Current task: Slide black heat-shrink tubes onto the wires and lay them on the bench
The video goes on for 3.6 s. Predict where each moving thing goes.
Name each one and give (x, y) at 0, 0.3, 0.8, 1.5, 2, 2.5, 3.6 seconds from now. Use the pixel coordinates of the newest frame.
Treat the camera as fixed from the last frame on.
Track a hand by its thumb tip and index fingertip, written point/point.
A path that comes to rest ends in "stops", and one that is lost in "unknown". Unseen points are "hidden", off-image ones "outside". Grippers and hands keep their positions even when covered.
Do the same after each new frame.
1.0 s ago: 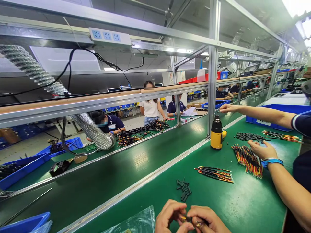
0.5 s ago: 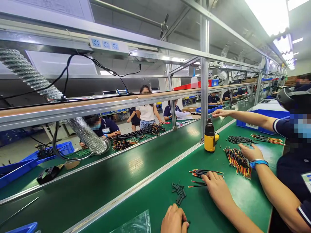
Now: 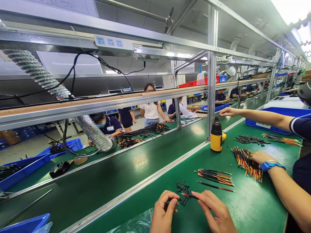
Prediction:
black cable with red and yellow ends: (193, 197) (191, 203) (193, 202) (192, 207) (192, 210) (188, 210) (187, 214)
short black heat-shrink tube: (174, 199) (176, 202) (178, 200) (183, 206) (185, 208) (185, 209) hidden
left hand: (177, 197)/(181, 200) (179, 198)/(181, 201) (178, 198)/(180, 202) (184, 203)/(185, 205) (185, 206)/(186, 209) (185, 206)/(188, 210) (190, 218)/(188, 215)
right hand: (201, 201)/(192, 194) (204, 206)/(193, 198) (204, 208)/(192, 198) (197, 208)/(191, 207) (197, 212)/(189, 208) (194, 212)/(185, 207) (193, 220)/(188, 218)

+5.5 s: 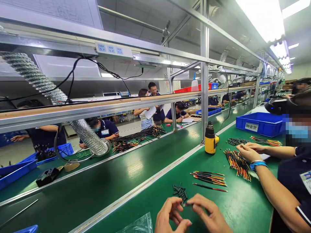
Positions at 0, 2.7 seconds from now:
black cable with red and yellow ends: (190, 205) (177, 226)
left hand: (187, 223)/(183, 204) (163, 226)/(172, 226)
right hand: (195, 204)/(188, 205) (184, 220)/(179, 223)

